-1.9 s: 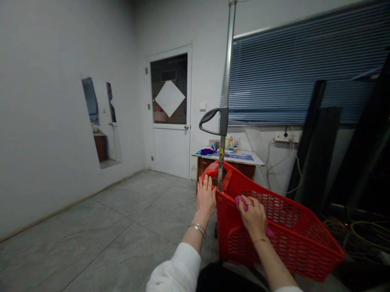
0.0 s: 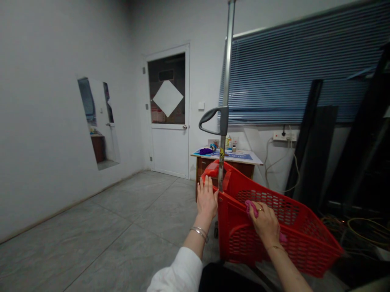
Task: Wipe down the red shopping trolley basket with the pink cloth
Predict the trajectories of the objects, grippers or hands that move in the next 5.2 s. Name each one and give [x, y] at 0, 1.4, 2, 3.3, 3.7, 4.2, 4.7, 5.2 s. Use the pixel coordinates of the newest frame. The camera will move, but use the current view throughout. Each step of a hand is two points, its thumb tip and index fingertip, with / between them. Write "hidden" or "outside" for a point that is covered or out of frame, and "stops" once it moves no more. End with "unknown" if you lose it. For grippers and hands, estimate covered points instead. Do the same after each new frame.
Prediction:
pink cloth: [258, 214] [262, 216] [258, 214] [234, 201] [270, 218] [251, 210] [235, 201] [261, 217]
right hand: [251, 208]/[252, 202] [257, 209]/[258, 205] [252, 208]/[253, 204] [230, 195]/[230, 191] [263, 214]/[262, 209] [246, 205]/[245, 199] [232, 196]/[232, 191] [256, 210]/[255, 207]

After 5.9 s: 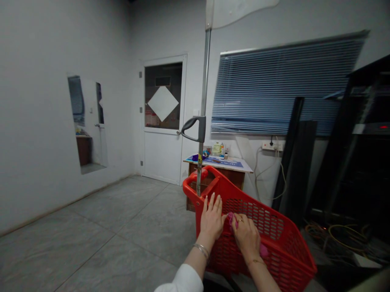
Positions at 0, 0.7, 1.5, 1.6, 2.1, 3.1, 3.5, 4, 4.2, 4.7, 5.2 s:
pink cloth: [239, 225] [255, 235] [265, 238] [246, 231] [281, 246] [251, 233] [260, 237] [238, 227] [245, 230] [245, 229] [269, 236]
red shopping trolley with flag pole: [243, 232] [240, 232] [241, 231] [239, 231] [240, 232] [240, 231] [238, 230] [238, 230] [235, 228] stops
right hand: [235, 220]/[235, 215] [249, 226]/[250, 222] [257, 230]/[258, 226] [242, 224]/[244, 219] [275, 239]/[273, 235] [247, 226]/[247, 221] [258, 233]/[256, 228] [234, 220]/[234, 215] [244, 226]/[242, 220] [243, 223]/[243, 217] [263, 230]/[263, 225]

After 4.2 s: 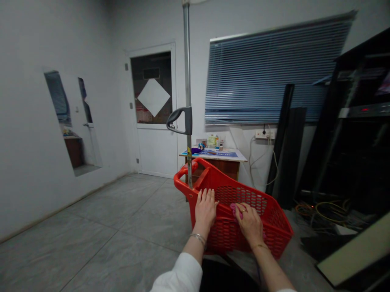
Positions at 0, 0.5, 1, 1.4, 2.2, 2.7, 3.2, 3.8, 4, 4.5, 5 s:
pink cloth: [240, 214] [240, 213] [262, 217] [230, 209] [255, 220] [246, 216] [230, 210] [243, 214] [229, 209] [244, 215] [248, 217]
right hand: [239, 211]/[237, 206] [237, 208]/[238, 203] [256, 213]/[256, 209] [226, 203]/[226, 200] [249, 211]/[250, 211] [243, 212]/[242, 207] [226, 205]/[227, 199] [236, 207]/[236, 203] [224, 204]/[224, 199] [237, 209]/[237, 204] [243, 215]/[241, 206]

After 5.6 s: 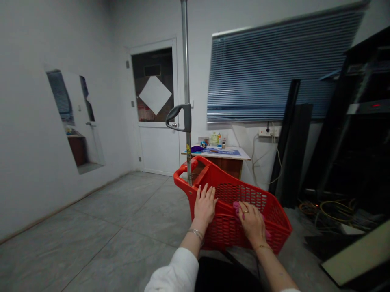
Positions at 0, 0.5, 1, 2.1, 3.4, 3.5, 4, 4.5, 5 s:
pink cloth: [244, 214] [232, 208] [262, 218] [236, 211] [258, 218] [238, 212] [262, 218] [233, 210] [259, 219]
right hand: [241, 211]/[240, 203] [229, 205]/[227, 198] [254, 212]/[254, 207] [234, 208]/[232, 201] [250, 211]/[250, 206] [235, 207]/[234, 201] [257, 214]/[255, 208] [230, 207]/[228, 200] [252, 211]/[251, 207]

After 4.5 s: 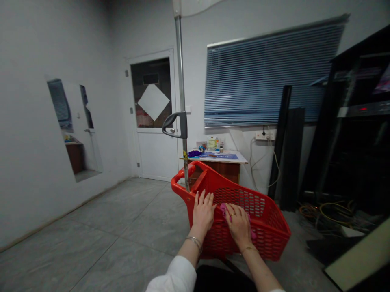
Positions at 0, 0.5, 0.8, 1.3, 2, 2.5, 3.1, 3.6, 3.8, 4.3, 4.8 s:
pink cloth: [232, 215] [257, 223] [230, 215] [262, 222] [268, 223] [230, 213] [255, 220] [254, 220] [270, 225] [237, 216] [259, 223]
right hand: [228, 212]/[226, 205] [250, 216]/[249, 211] [228, 210]/[226, 205] [255, 216]/[254, 212] [263, 218]/[261, 216] [227, 210]/[226, 204] [249, 215]/[249, 211] [251, 219]/[249, 213] [266, 221]/[263, 217] [231, 211]/[230, 207] [251, 216]/[249, 212]

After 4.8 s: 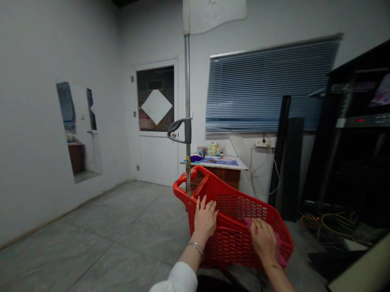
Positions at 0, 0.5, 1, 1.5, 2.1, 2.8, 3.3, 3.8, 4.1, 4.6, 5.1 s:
pink cloth: [259, 231] [250, 228] [232, 221] [261, 230] [253, 228] [236, 222] [264, 232] [247, 227] [268, 233] [235, 222] [255, 230]
right hand: [251, 224]/[249, 220] [247, 225]/[245, 219] [230, 216]/[228, 211] [255, 224]/[254, 219] [247, 224]/[245, 218] [230, 217]/[229, 213] [255, 225]/[253, 221] [242, 221]/[241, 217] [262, 228]/[259, 223] [230, 217]/[229, 213] [247, 223]/[245, 218]

